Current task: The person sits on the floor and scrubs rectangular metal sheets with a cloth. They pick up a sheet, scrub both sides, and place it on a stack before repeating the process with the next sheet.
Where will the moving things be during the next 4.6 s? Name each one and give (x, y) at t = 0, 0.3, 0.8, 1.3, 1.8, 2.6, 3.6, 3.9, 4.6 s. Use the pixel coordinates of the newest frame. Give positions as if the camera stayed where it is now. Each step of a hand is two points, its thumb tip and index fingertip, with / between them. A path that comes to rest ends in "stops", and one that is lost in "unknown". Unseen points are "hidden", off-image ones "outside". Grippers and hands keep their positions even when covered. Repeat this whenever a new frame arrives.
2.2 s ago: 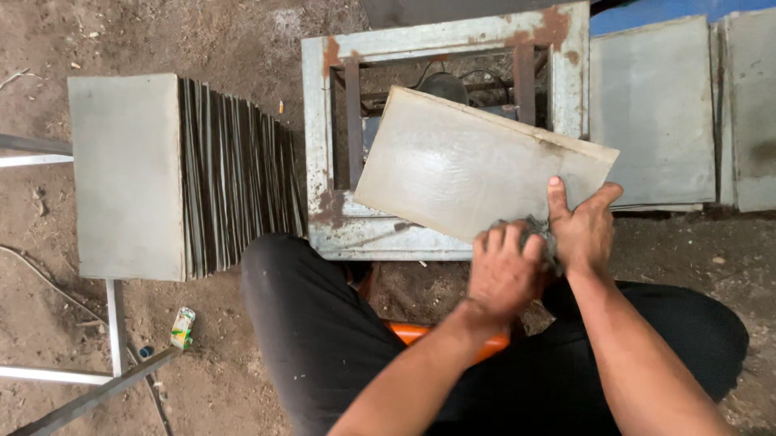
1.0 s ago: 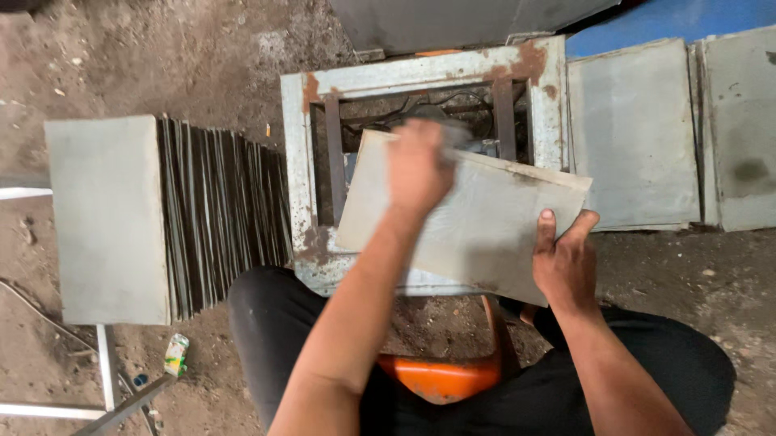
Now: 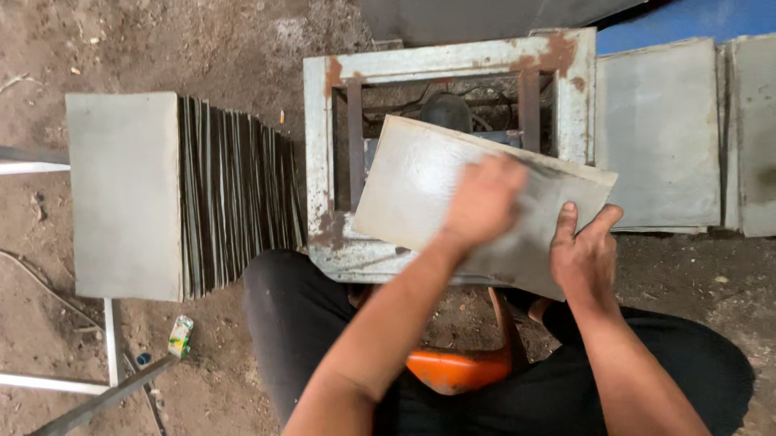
rust-stained metal sheet: (481, 206) (482, 207) (493, 199) (497, 196) (494, 195) (475, 199) (463, 209) stops
gray cleaning cloth: (512, 184) (400, 155) (356, 194) (349, 217) (418, 233) (442, 162) (388, 181) (466, 193) (459, 151)
left hand: (508, 205)/(518, 175) (407, 163)/(392, 145) (365, 209)/(353, 204) (361, 224)/(349, 217) (419, 248)/(421, 233) (439, 169)/(457, 154) (416, 177)/(385, 174) (412, 240)/(374, 170) (430, 264)/(375, 191)
right hand: (567, 209)/(596, 210) (566, 204)/(598, 209) (571, 202)/(610, 202) (572, 199)/(623, 199) (574, 197)/(620, 198) (563, 204)/(595, 208) (549, 178)/(605, 161) (422, 219)/(464, 177) (442, 170)/(449, 156)

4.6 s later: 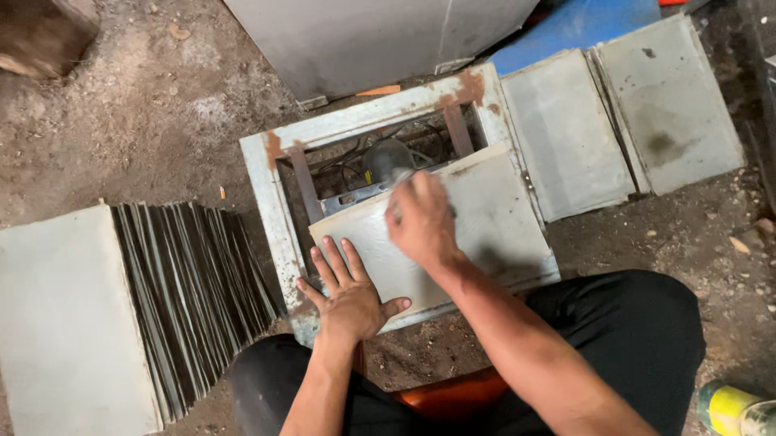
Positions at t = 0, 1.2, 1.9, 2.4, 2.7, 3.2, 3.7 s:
rust-stained metal sheet: (430, 235) (416, 234) (423, 227) (426, 235) (421, 237) (433, 237) (434, 210)
gray cleaning cloth: (409, 188) (542, 239) (412, 232) (455, 210) (486, 156) (520, 197) (660, 207)
left hand: (413, 300)/(340, 244) (404, 302)/(336, 237) (392, 298)/(335, 235) (409, 300)/(338, 239) (407, 301)/(338, 239) (381, 249)/(336, 166) (348, 268)/(360, 258)
right hand: (398, 208)/(402, 194) (520, 247)/(521, 241) (410, 250)/(404, 237) (438, 224)/(437, 226) (473, 174)/(476, 163) (547, 158)/(545, 173) (725, 180)/(692, 165)

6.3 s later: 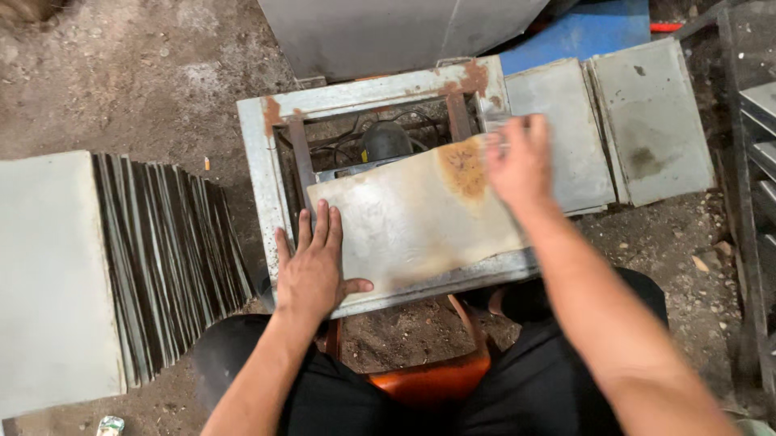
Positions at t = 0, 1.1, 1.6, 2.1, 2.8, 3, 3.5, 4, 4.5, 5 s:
rust-stained metal sheet: (418, 218) (437, 209) (434, 208) (436, 209) (433, 209) (433, 211) (435, 208) (429, 207) (471, 190) (585, 218)
gray cleaning cloth: (503, 133) (389, 204) (393, 173) (337, 201) (471, 161) (375, 175) (416, 238) (454, 244) (330, 281) (348, 262)
left hand: (371, 290)/(329, 207) (407, 220)/(405, 203) (406, 171)/(404, 163) (334, 188)/(316, 183) (476, 170)/(465, 152) (381, 180)/(371, 158) (428, 247)/(426, 231) (466, 259)/(462, 237) (323, 242)/(302, 248) (416, 258)/(463, 248)
right hand: (495, 136)/(504, 130) (487, 188)/(502, 152) (486, 188)/(500, 153) (487, 189)/(502, 154) (488, 187)/(502, 152) (489, 188)/(502, 152) (487, 184)/(501, 149) (482, 186)/(497, 151) (539, 151)/(567, 152) (766, 157)/(755, 150)

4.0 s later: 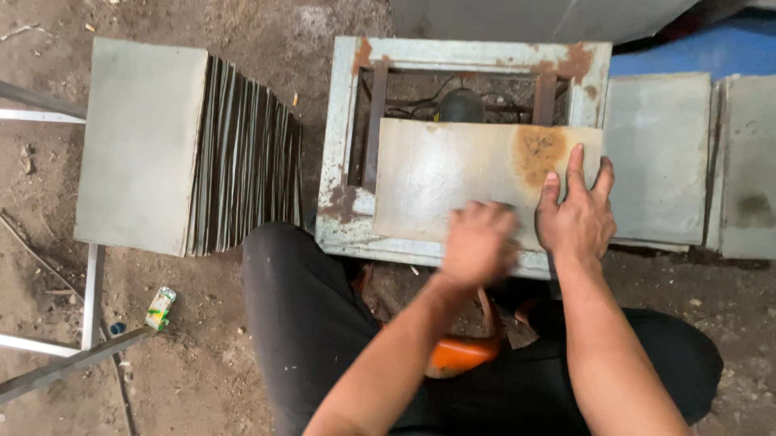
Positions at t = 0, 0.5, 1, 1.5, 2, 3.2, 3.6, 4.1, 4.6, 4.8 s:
rust-stained metal sheet: (485, 187) (537, 186) (656, 247) (480, 203) (190, 176) (141, 143) stops
gray cleaning cloth: (500, 230) (370, 229) (390, 210) (390, 210) (390, 210) (390, 210) (390, 210) (390, 210) (415, 203) (374, 208)
gray metal sheet: (657, 160) (657, 160) (657, 160) (657, 160) (657, 160) (657, 160) (657, 160) (681, 189) outside (590, 176)
left hand: (507, 250)/(510, 227) (374, 190)/(355, 192) (455, 223)/(506, 231) (361, 279)/(361, 249) (195, 273)/(208, 278) (290, 232)/(285, 245) (555, 258)/(552, 236) (598, 168)/(595, 154) (440, 211)/(418, 167) (385, 208)/(359, 176)
right hand: (548, 181)/(576, 149) (625, 161)/(659, 172) outside (643, 177)/(643, 156) (283, 94)/(277, 37) (673, 117)/(684, 133) (682, 216)/(663, 238) (659, 250)/(663, 260) outside (738, 193)/(734, 191)

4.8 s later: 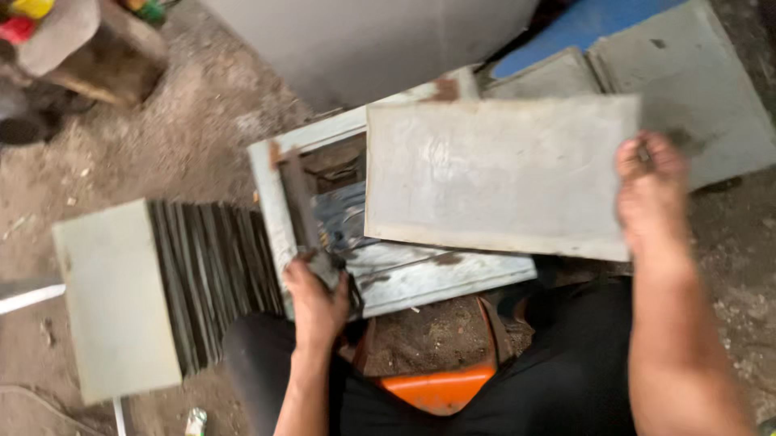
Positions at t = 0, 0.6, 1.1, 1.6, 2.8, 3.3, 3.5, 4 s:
gray cleaning cloth: (327, 276) (463, 248) (495, 265) (460, 191) (420, 166) (422, 170) (323, 171) (313, 232)
gray metal sheet: (501, 178) (427, 224) (420, 220) (417, 226) (418, 226) (416, 228) (427, 230) (427, 228)
left hand: (343, 270)/(311, 251) (477, 257)/(452, 217) (474, 277)/(473, 263) (468, 225)/(461, 198) (425, 181)/(427, 159) (423, 202)/(419, 182) (354, 189)/(332, 182) (336, 237)/(318, 238)
right hand: (640, 142)/(638, 141) (505, 205)/(544, 198) (502, 208)/(537, 204) (501, 210)/(533, 206) (503, 211)/(529, 206) (503, 212)/(527, 206) (501, 210)/(528, 202) (502, 205)/(534, 199)

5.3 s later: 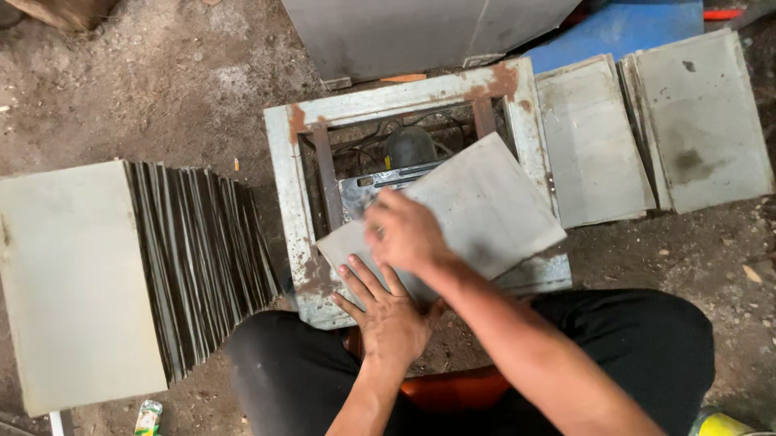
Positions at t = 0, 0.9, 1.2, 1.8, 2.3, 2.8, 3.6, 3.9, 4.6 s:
gray cleaning cloth: (378, 216) (402, 228) (528, 189) (536, 186) (559, 138) (636, 207) (626, 173) (526, 168) (455, 225)
gray metal sheet: (446, 224) (441, 226) (426, 222) (427, 224) (439, 229) (437, 226) (459, 216) stops
left hand: (444, 303)/(374, 257) (440, 303)/(369, 257) (442, 293)/(365, 254) (442, 292)/(366, 250) (443, 300)/(375, 249) (434, 204)/(406, 137) (490, 281)/(497, 245) (395, 289)/(354, 203) (402, 296)/(350, 206)
right hand: (381, 223)/(383, 217) (387, 251)/(394, 246) (504, 206)/(516, 193) (510, 203)/(524, 190) (544, 149)/(555, 138) (641, 184)/(648, 193) (630, 168)/(641, 159) (509, 184)/(521, 163) (468, 220)/(457, 223)

